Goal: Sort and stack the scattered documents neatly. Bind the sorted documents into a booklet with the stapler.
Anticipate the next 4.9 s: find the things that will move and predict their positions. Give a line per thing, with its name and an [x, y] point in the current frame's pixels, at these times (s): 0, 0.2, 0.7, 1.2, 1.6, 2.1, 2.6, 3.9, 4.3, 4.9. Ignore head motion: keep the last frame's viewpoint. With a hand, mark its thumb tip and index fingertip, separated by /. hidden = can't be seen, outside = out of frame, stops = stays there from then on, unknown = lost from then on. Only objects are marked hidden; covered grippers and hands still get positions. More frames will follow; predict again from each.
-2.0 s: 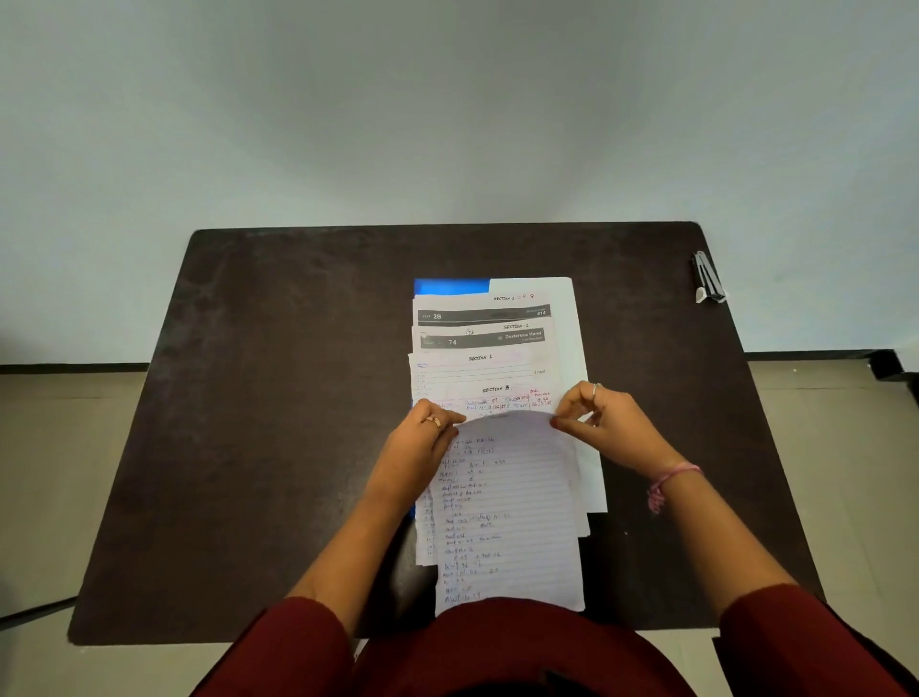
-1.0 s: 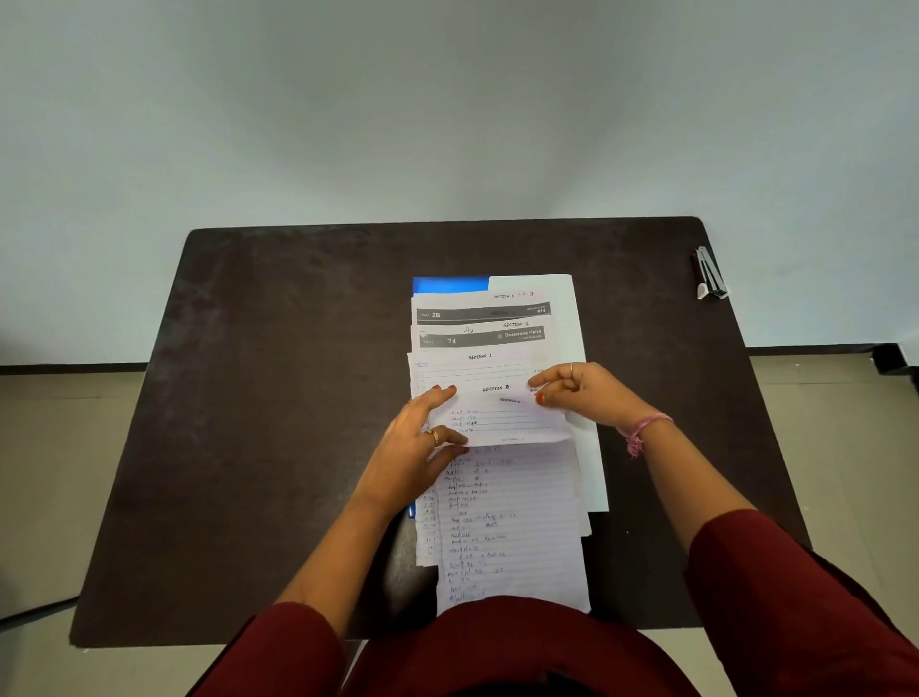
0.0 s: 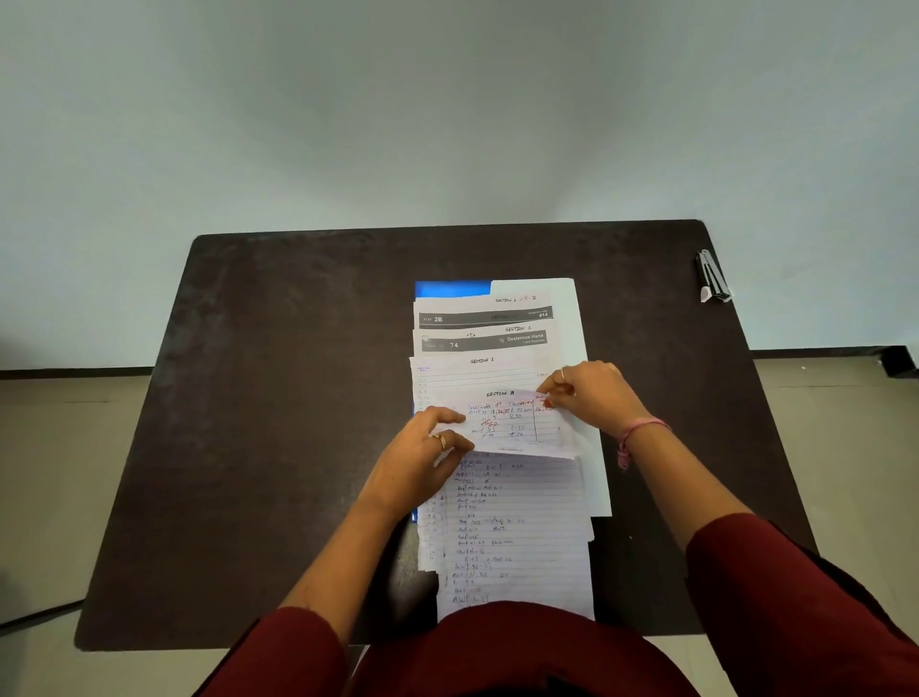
lined sheets with blue handwritten notes: [513, 507] [513, 508] [512, 509] [510, 506] [509, 496] [507, 490] [518, 494] [530, 455] stops
small silver stapler: [712, 276] [712, 276] [712, 276] [712, 276] [712, 276] [712, 276] [712, 276] [712, 276] [710, 266] [671, 302]
left hand: [464, 455]/[467, 446] [467, 454]/[467, 449] [465, 455]/[469, 447] [457, 416]/[466, 399] [455, 409]/[445, 371] [450, 397]/[461, 394] [464, 406]/[464, 400] [482, 408]/[494, 421] stops
right hand: [543, 394]/[538, 392] [554, 406]/[546, 397] [543, 443]/[543, 444] [537, 406]/[537, 392] [545, 401]/[546, 413] [555, 402]/[546, 389] [555, 415]/[554, 390] [704, 286]/[717, 277] [695, 278]/[723, 271] [664, 301]/[671, 309]

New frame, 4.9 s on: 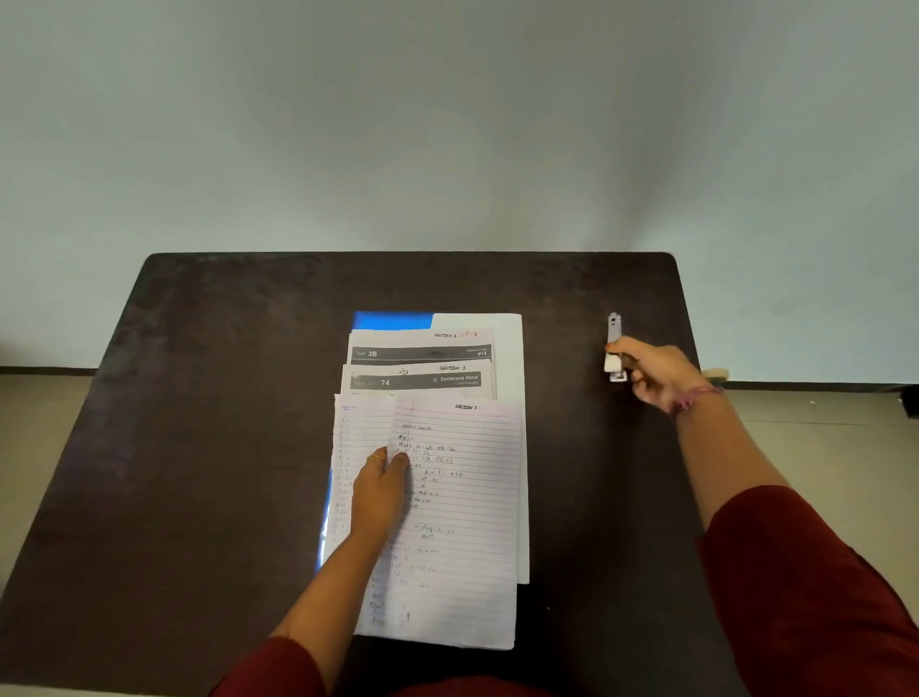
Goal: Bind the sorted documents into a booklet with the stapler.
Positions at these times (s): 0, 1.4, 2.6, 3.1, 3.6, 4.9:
lined sheets with blue handwritten notes: [442, 512] [400, 573] stops
small silver stapler: [615, 349] [396, 451] [382, 439] [380, 437] [378, 436] [565, 467]
left hand: [401, 454]/[409, 469] [349, 524]/[362, 513] [356, 471]/[363, 467] [367, 473]/[369, 461] [370, 460]/[372, 461] [359, 507]/[366, 504]
right hand: [607, 347]/[614, 356] [400, 447]/[400, 421] [381, 434]/[377, 419] [373, 428]/[373, 415] [371, 426]/[373, 415] [553, 473]/[566, 469]

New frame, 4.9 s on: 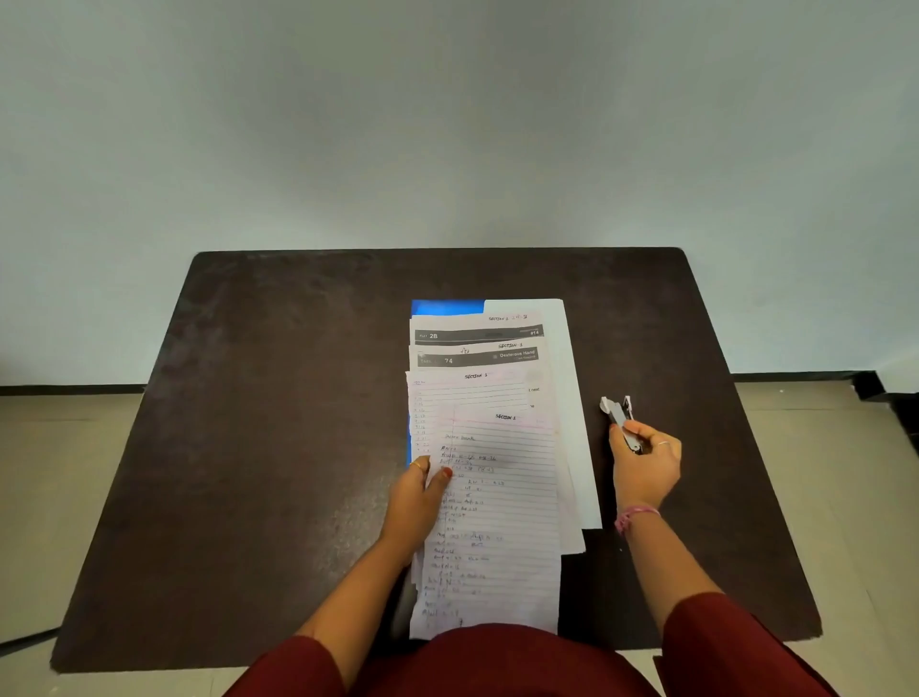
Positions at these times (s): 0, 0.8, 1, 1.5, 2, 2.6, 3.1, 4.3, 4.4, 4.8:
lined sheets with blue handwritten notes: [490, 520] [452, 460] [410, 448] [334, 439] [336, 437] [328, 437] stops
lined sheets with numbered margin: [472, 394] [472, 394] [472, 394] [472, 394] [472, 394] [476, 471] stops
left hand: [448, 467]/[453, 464] [388, 432]/[394, 423] [348, 415]/[354, 413] [286, 439]/[273, 421] [287, 441]/[259, 421] [416, 434]/[411, 433] [417, 438]/[428, 425] [413, 440]/[417, 421] [416, 439]/[414, 413] [454, 453]/[440, 415]
right hand: [616, 428]/[626, 424] [490, 463]/[495, 450] [450, 478]/[454, 468] [371, 451]/[383, 456] [385, 458]/[399, 462] [527, 436]/[544, 421] [518, 431]/[533, 417] [539, 438]/[528, 430] [539, 438]/[527, 438] [540, 441]/[532, 430]

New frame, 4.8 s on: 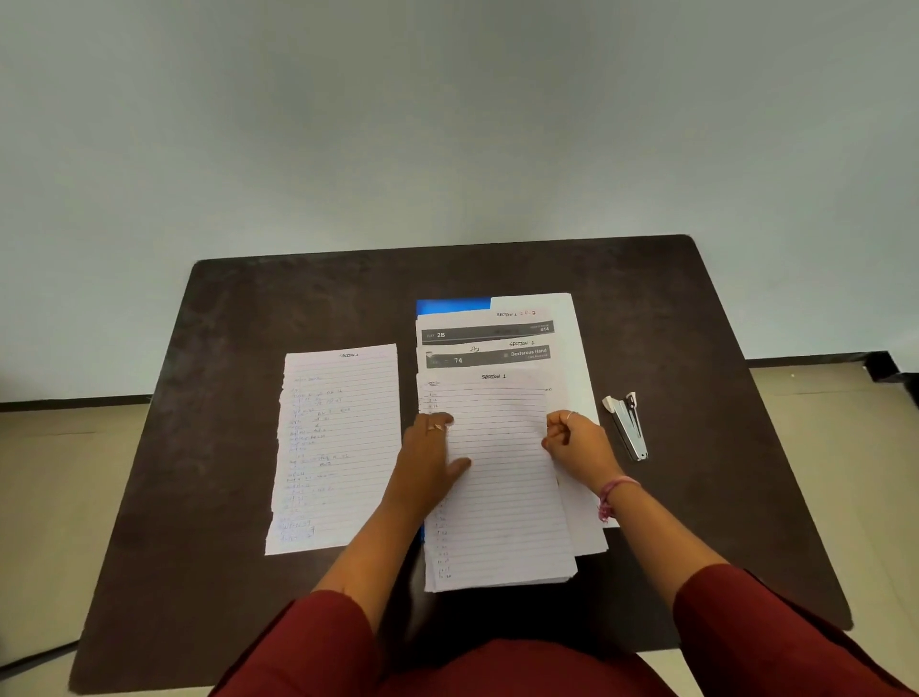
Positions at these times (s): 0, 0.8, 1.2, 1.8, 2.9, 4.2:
left hand: [467, 457]/[450, 417] [455, 446]/[422, 378] [415, 426]/[423, 428] [441, 441]/[432, 414] [438, 446]/[434, 439] [426, 439]/[430, 427]
right hand: [554, 440]/[545, 429] [554, 438]/[537, 445] [547, 404]/[532, 408] [518, 368]/[514, 368] [520, 372]/[517, 367] [518, 383]/[506, 375]

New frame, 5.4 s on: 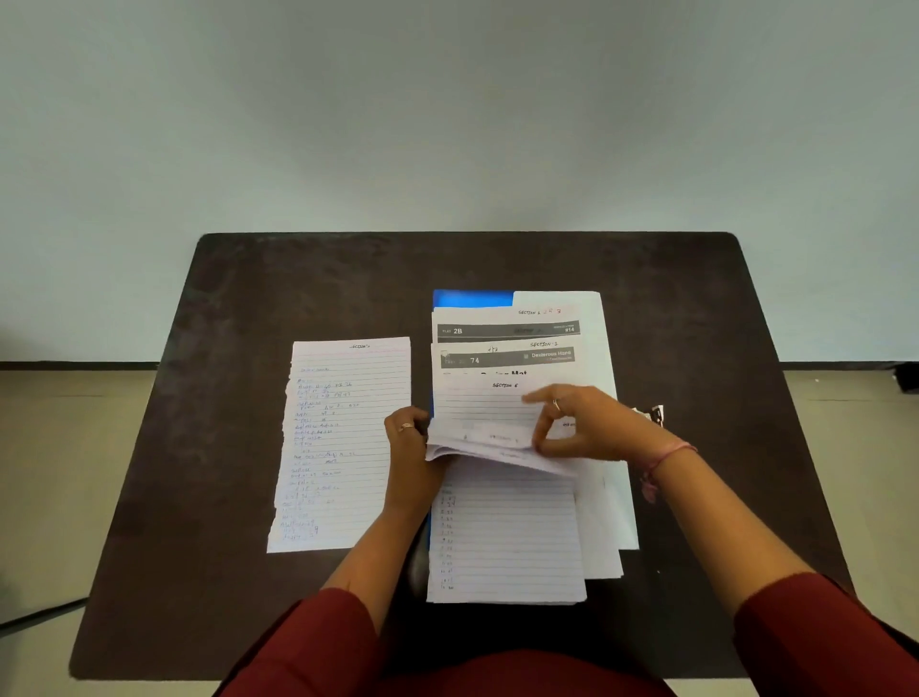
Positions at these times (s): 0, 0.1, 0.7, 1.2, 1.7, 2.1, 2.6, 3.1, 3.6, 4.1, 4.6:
lined sheets with numbered margin: [504, 487] [503, 487] [505, 486] [504, 485] [506, 484] [527, 502] [540, 509] [558, 477] [564, 468] [548, 481] [553, 491]
left hand: [455, 443]/[430, 418] [457, 432]/[438, 404] [442, 446]/[447, 438] [453, 449]/[432, 417] [463, 441]/[433, 409] [442, 384]/[462, 362] [422, 348]/[469, 379] [447, 367]/[468, 363] [476, 423]/[473, 402] [483, 363]/[491, 348] [470, 349]/[491, 353]
right hand: [536, 444]/[533, 445] [539, 461]/[536, 458] [532, 397]/[529, 391] [577, 380]/[555, 393] [546, 436]/[538, 417] [568, 435]/[555, 413] [572, 447]/[565, 407] [591, 456]/[582, 423] [595, 468]/[583, 423] [581, 478]/[569, 429] [580, 471]/[569, 430]

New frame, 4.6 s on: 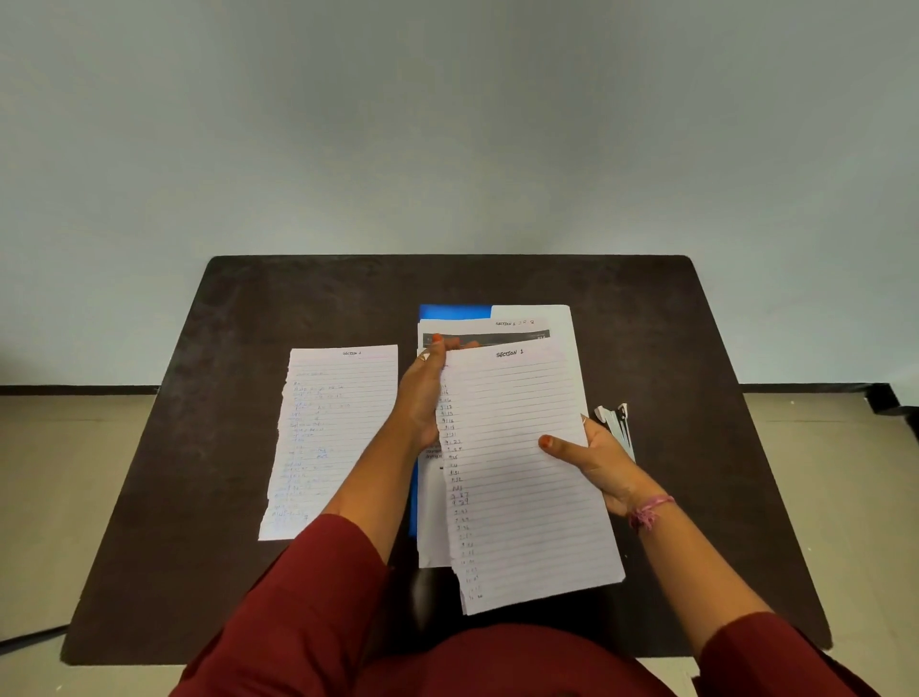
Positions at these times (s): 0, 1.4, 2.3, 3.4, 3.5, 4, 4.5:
lined sheets with numbered margin: [521, 469] [509, 471] [510, 478] [511, 481] [510, 480] [511, 482] [504, 483]
small silver stapler: [617, 428] [579, 376] [466, 381] [457, 377] [459, 377] [477, 387] [623, 411]
left hand: [447, 344]/[467, 349] [458, 407]/[464, 401] [458, 404]/[459, 393] [465, 385]/[458, 390] [467, 385]/[459, 389] [465, 447]/[471, 442] [453, 442]/[459, 430]
right hand: [541, 443]/[537, 418] [574, 366]/[565, 371] [466, 384]/[452, 356] [459, 375]/[460, 367] [460, 374]/[459, 367] [472, 394]/[455, 372] [609, 413]/[629, 405]

